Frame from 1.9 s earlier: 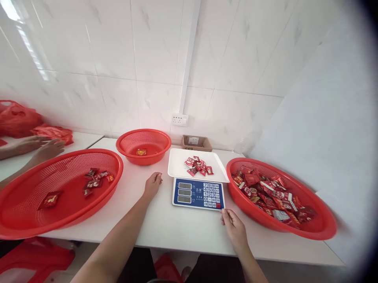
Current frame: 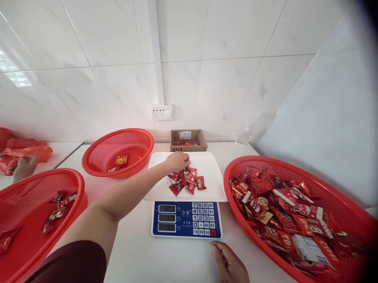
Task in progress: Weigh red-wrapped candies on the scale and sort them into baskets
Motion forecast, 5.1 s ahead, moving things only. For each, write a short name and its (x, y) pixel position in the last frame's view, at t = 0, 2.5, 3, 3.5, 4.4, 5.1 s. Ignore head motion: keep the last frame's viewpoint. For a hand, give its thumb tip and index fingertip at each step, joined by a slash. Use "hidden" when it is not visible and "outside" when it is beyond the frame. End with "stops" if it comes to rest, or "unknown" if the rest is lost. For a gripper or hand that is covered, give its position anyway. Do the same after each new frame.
small red plastic basket: (118, 153) (112, 164) (109, 139) (108, 163) (102, 165) (102, 165)
red and white candy packet: (174, 173) (174, 173) (174, 173) (174, 173) (166, 175) (181, 250)
left hand: (188, 162)/(189, 163) (114, 187)/(120, 187) (113, 177)/(120, 171) (112, 186)/(117, 182) (166, 180)/(168, 166) (181, 253)/(191, 244)

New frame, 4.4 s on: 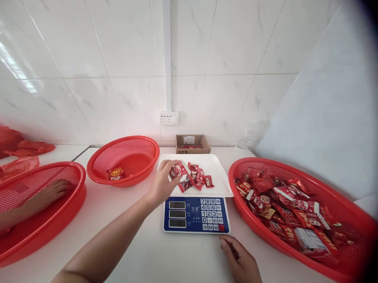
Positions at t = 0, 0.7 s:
red and white candy packet: (177, 171) (194, 242)
left hand: (178, 176)/(180, 163) (195, 241)/(202, 237)
right hand: (222, 243)/(218, 241) (196, 234)/(194, 247)

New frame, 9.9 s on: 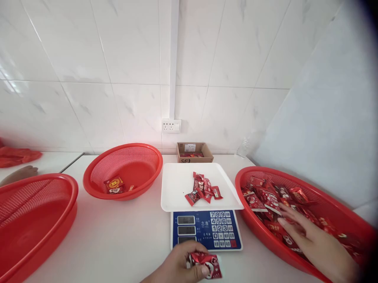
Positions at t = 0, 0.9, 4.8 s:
red and white candy packet: (206, 265) hidden (198, 186)
left hand: (209, 267)/(208, 257) (205, 191)/(197, 173) (203, 195)/(203, 180)

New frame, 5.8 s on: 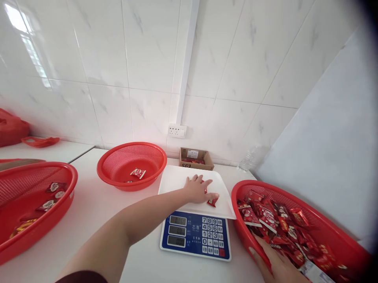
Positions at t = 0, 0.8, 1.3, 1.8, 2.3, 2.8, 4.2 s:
handful of red-wrapped candies: (207, 195) (190, 169) (136, 176) stops
left hand: (217, 197)/(211, 181) (191, 168)/(192, 166) (148, 167)/(144, 163) (159, 158)/(153, 159) (163, 207)/(165, 206) (164, 213)/(167, 210) (159, 207)/(164, 206)

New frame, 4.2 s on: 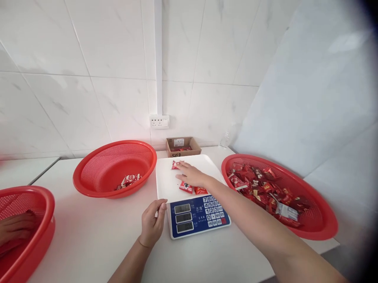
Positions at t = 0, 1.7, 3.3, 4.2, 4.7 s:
red and white candy packet: (176, 165) (172, 173) stops
dark red and gold candy packet: hidden hidden (269, 178) (274, 175) (207, 167)
left hand: (163, 204)/(167, 202) (164, 204)/(166, 201) (183, 219)/(186, 218) stops

